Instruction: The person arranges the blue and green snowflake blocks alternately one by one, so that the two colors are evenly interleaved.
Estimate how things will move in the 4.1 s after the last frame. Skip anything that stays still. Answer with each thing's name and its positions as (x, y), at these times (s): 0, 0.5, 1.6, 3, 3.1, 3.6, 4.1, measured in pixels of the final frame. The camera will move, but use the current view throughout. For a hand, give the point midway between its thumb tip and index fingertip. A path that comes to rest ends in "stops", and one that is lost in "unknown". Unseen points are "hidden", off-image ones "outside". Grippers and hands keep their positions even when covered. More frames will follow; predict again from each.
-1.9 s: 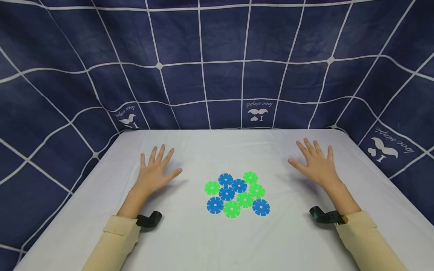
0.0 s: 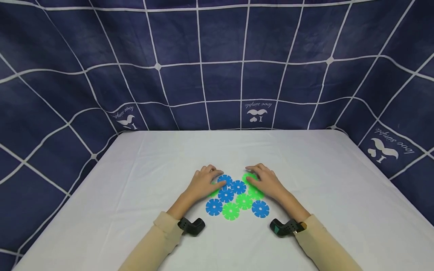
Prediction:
blue snowflake block: (224, 181) (224, 182) (214, 170) (183, 172) stops
left hand: (222, 179) (223, 182) (211, 168) (180, 169) (181, 170) stops

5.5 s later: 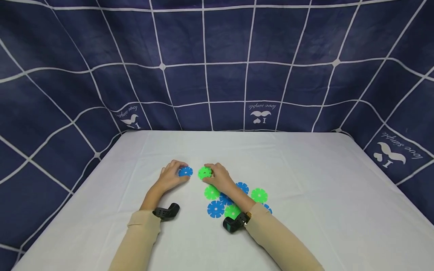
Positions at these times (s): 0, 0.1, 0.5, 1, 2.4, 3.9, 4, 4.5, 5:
blue snowflake block: (226, 199) (226, 199) (226, 199) (226, 199) (226, 199) (229, 196) (230, 196) (230, 195) (230, 190)
blue snowflake block: (242, 188) (242, 188) (242, 188) (242, 188) hidden (239, 192) (239, 193) (240, 195) (241, 198)
right hand: (200, 173) (199, 173) (199, 176) (198, 176) (219, 189) (227, 196) (227, 196) (228, 195) (228, 188)

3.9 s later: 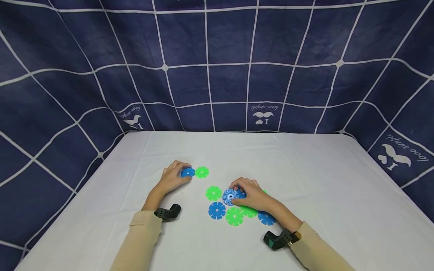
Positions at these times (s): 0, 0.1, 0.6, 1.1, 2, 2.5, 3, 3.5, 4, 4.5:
blue snowflake block: (231, 197) (231, 197) (232, 196) (231, 191) (221, 169) (218, 171) stops
right hand: (229, 197) (229, 198) (229, 196) (229, 189) (220, 168) (217, 170) (214, 176) stops

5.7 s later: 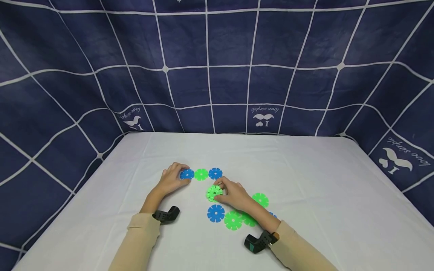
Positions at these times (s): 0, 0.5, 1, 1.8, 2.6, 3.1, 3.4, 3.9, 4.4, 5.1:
green snowflake block: (214, 193) (218, 187) (231, 169) (231, 174) stops
right hand: (211, 193) (214, 184) (230, 170) (230, 179) (228, 177) (228, 178) (228, 179) (227, 179) (222, 177) (209, 215)

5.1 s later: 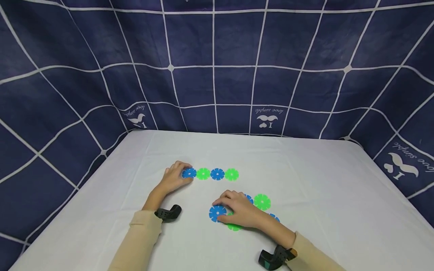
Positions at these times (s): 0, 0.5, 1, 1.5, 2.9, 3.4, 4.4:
blue snowflake block: (218, 214) (218, 213) (218, 209) (221, 199) (247, 176) stops
right hand: (212, 214) (212, 215) (212, 209) (219, 200) (246, 180) (245, 180) (257, 184)

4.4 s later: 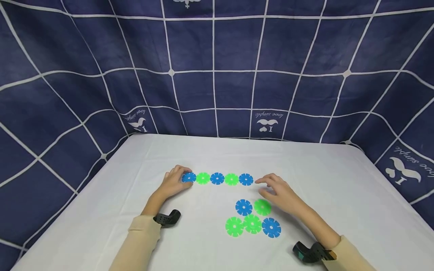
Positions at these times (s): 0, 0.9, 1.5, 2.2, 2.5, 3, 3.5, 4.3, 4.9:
green snowflake block: (262, 207) (262, 206) (263, 205) (264, 201) (265, 196) (263, 179) stops
right hand: (256, 188) (261, 206) (261, 205) (262, 198) (264, 193) (264, 177) (265, 176) (261, 183) (260, 183)

